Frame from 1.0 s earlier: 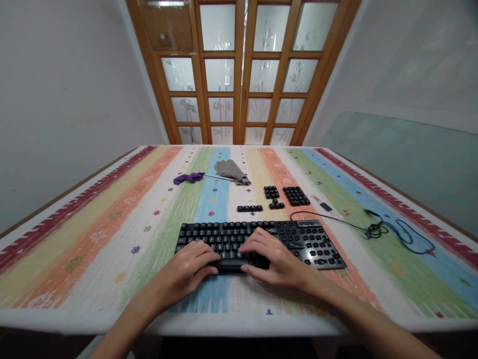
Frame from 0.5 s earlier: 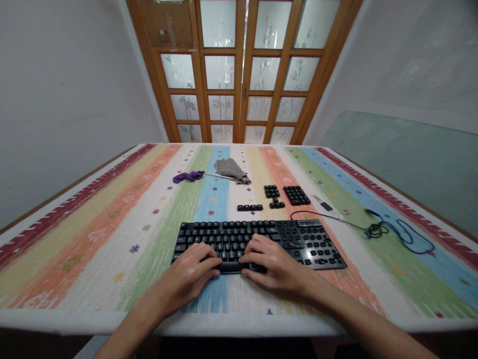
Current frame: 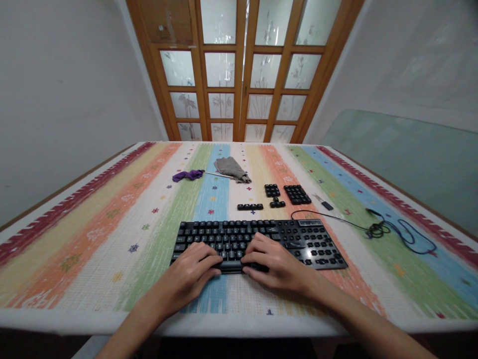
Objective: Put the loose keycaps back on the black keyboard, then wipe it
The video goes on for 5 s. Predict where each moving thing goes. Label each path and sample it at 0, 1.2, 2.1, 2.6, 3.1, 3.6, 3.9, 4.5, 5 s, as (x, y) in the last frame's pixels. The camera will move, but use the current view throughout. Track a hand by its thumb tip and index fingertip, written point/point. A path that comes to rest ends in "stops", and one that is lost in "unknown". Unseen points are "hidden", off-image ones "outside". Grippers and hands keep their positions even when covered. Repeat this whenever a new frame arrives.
left hand: (217, 268)/(224, 263) (220, 267)/(226, 265) (218, 267)/(225, 265) (216, 267)/(223, 266) (217, 267)/(224, 264) (213, 268)/(218, 265) (208, 268)/(213, 262) (207, 268)/(209, 265) (208, 267)/(210, 264)

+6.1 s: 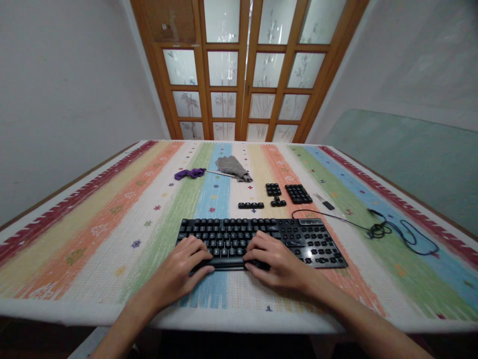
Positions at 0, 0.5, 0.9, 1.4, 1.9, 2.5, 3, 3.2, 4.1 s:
small black keycap: (241, 205) (241, 205) (241, 205) (241, 205) (241, 205) (241, 205) (241, 205) (242, 203) (251, 247)
left hand: (211, 265)/(213, 263) (208, 263)/(210, 261) (208, 263)/(208, 263) (210, 262)/(208, 267) (214, 267)/(209, 271) (214, 266)/(219, 253) (229, 262)/(235, 251) (222, 267)/(229, 242) (215, 264)/(224, 263)
right hand: (248, 265)/(244, 266) (246, 265)/(241, 265) (245, 265)/(239, 265) (245, 265)/(246, 272) (243, 267)/(244, 271) (266, 227)/(260, 230) (248, 207)/(245, 207) (243, 207)/(240, 207) (256, 249)/(251, 246)

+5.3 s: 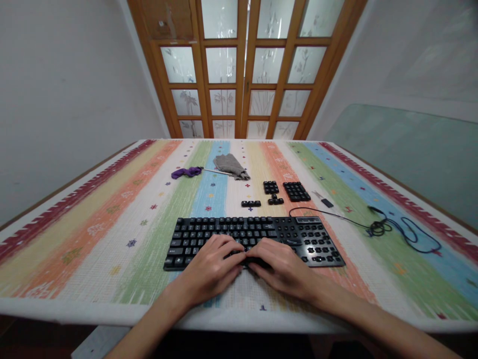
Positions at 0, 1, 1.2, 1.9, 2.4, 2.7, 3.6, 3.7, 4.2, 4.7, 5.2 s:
small black keycap: (245, 203) (245, 203) (245, 203) (245, 203) (244, 203) (252, 213) (259, 257) stops
left hand: (241, 264)/(251, 257) (243, 272)/(248, 271) (240, 268)/(249, 255) (253, 297)/(256, 253) (252, 288)/(258, 255) (248, 278)/(256, 245) (257, 264)/(260, 256) (258, 264)/(261, 256) (258, 262)/(262, 260) (261, 263)/(265, 262) (255, 264)/(261, 252)
right hand: (252, 263)/(246, 261) (254, 275)/(242, 264) (263, 245)/(254, 242) (252, 205)/(249, 205) (247, 204)/(243, 204) (256, 215)/(252, 214) (264, 262)/(258, 266) (264, 262)/(258, 265) (265, 266)/(262, 270) (264, 269)/(265, 275) (265, 255)/(262, 262)

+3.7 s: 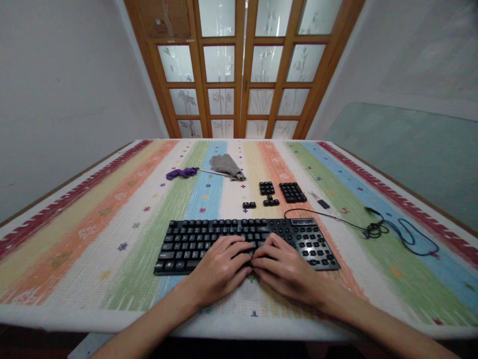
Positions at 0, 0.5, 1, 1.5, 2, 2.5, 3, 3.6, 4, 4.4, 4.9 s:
small black keycap: (246, 205) (246, 205) (246, 205) (246, 205) (246, 205) (247, 205) (264, 258) (263, 261) stops
left hand: (251, 268)/(254, 260) (251, 266)/(255, 264) (253, 267)/(257, 266) (248, 268)/(254, 255) (243, 261)/(243, 234) (244, 262)/(244, 234) (248, 262)/(246, 232) (259, 266)/(262, 256) (259, 266)/(263, 262) (258, 267)/(264, 264) (257, 266)/(262, 252)
right hand: (256, 267)/(250, 269) (258, 270)/(254, 275) (257, 273)/(258, 279) (257, 259)/(255, 266) (250, 207)/(248, 209) (251, 206)/(247, 206) (269, 260)/(267, 260) (268, 266)/(262, 268) (268, 267)/(262, 270) (268, 274)/(263, 275) (262, 214)/(257, 215)

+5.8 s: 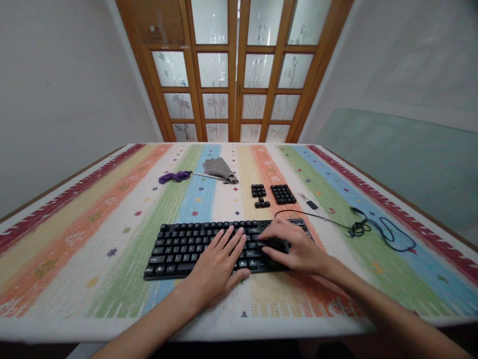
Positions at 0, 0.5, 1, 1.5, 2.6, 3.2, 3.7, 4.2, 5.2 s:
black keyboard: (240, 246) (240, 246) (240, 246) (240, 246) (237, 248) (227, 242) (222, 237) stops
small black keycap: (261, 244) (261, 262) (261, 262) (262, 262) hidden (244, 253) stops
left hand: (250, 272)/(247, 238) (255, 272)/(254, 241) (259, 270)/(258, 242) (260, 266)/(258, 239) (263, 276)/(268, 258) (247, 265)/(253, 257) (246, 239)/(252, 222) (245, 198)/(246, 195) (254, 185)/(252, 189)
right hand: (266, 246)/(259, 240) (268, 267)/(261, 266) (268, 267)/(261, 268) (266, 266)/(265, 273) (302, 242)/(302, 231) (288, 240)/(289, 233) (283, 211)/(285, 214) (269, 186)/(266, 187) (267, 180)/(264, 182)

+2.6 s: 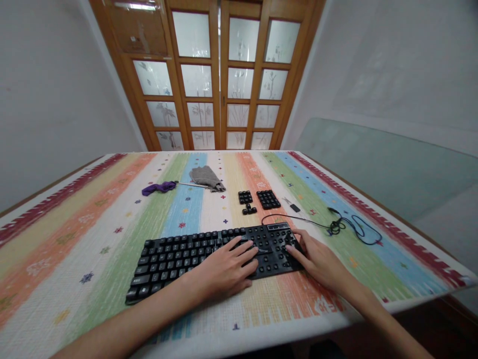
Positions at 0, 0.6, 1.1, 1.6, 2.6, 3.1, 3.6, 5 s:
black keyboard: (227, 258) (217, 253) (211, 249) stops
small black keycap: (240, 193) (240, 193) (240, 193) (240, 193) (240, 193) (238, 191) (237, 220) (237, 223)
left hand: (253, 285)/(257, 265) (238, 274)/(243, 266) (236, 248)/(241, 230) (233, 206)/(234, 203) (241, 192)/(240, 196) (238, 191)/(236, 194) (239, 222)/(238, 224) (239, 221)/(238, 227)
right hand: (288, 245)/(288, 234) (275, 244)/(276, 238) (269, 216)/(271, 219) (256, 193)/(252, 194) (253, 187)/(251, 189) (251, 188)/(249, 188) (244, 227)/(239, 223) (241, 227)/(238, 225)

